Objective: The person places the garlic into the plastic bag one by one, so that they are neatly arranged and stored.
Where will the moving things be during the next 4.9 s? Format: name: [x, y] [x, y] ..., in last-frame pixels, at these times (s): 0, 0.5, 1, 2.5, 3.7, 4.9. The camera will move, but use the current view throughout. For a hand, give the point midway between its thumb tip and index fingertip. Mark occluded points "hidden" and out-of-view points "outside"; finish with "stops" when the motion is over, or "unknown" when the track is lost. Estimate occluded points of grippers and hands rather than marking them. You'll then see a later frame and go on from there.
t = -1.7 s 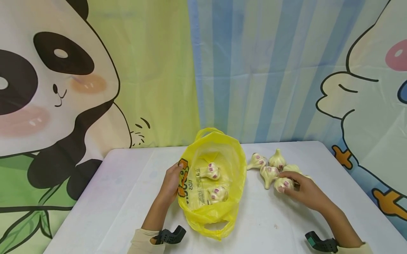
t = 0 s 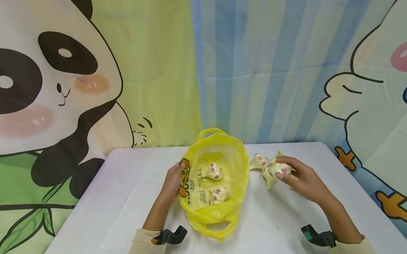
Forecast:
white garlic bulb with purple marks: [281, 171] [274, 164] [268, 158] [235, 156] [225, 154] [216, 152]
right hand: [276, 168] [270, 162] [264, 156] [229, 156] [218, 155] [210, 152]

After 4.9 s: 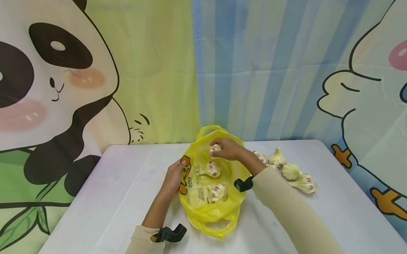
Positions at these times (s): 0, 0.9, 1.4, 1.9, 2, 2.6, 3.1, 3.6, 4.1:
white garlic bulb with purple marks: [215, 150] [216, 156] [216, 162] [218, 162] stops
right hand: [209, 150] [209, 157] [210, 161] [210, 156] [211, 153] [212, 153] [226, 152] [234, 155] [244, 159]

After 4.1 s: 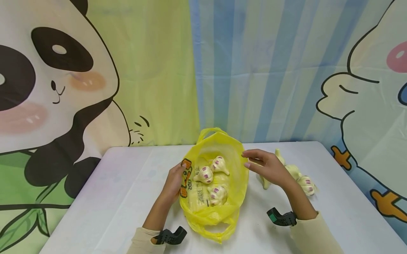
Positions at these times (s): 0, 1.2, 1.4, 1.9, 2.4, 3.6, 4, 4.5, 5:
white garlic bulb with purple marks: [266, 181] [266, 181] [266, 181] [271, 173] [267, 172] [268, 175] [268, 173] [269, 170] [272, 164]
right hand: [243, 161] [267, 163] [267, 163] [267, 164] [264, 168] [264, 170] [265, 168] [265, 165] [266, 159]

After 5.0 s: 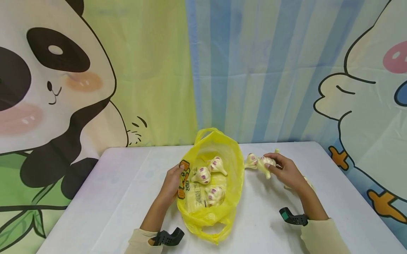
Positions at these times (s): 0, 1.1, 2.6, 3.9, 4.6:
white garlic bulb with purple marks: [266, 165] [260, 152] [234, 143] [217, 147] [216, 153]
right hand: [263, 160] [258, 148] [230, 140] [213, 145] [212, 150]

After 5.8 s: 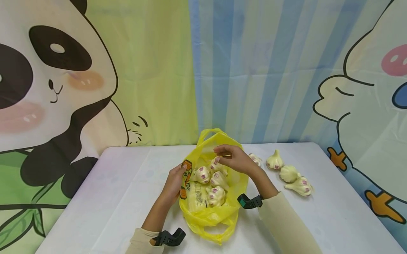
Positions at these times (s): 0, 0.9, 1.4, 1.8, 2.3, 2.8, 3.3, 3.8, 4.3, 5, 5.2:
right hand: [215, 155] [240, 143] [251, 146] [250, 150] [249, 153] [249, 158] [249, 159] [250, 159] [251, 156] [254, 152] [255, 151]

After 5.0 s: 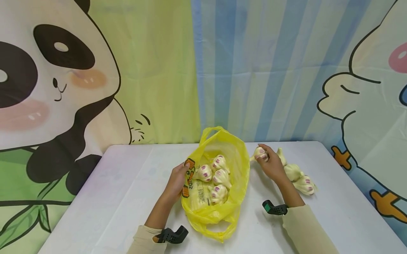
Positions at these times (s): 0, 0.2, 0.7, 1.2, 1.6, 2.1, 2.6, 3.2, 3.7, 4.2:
white garlic bulb with purple marks: [260, 154] [261, 152] [262, 147] [260, 141] [259, 138] [248, 139] [237, 140] [230, 144] [226, 146] [223, 150]
right hand: [257, 150] [258, 150] [259, 143] [258, 138] [256, 133] [245, 135] [232, 137] [225, 142] [220, 144] [218, 147]

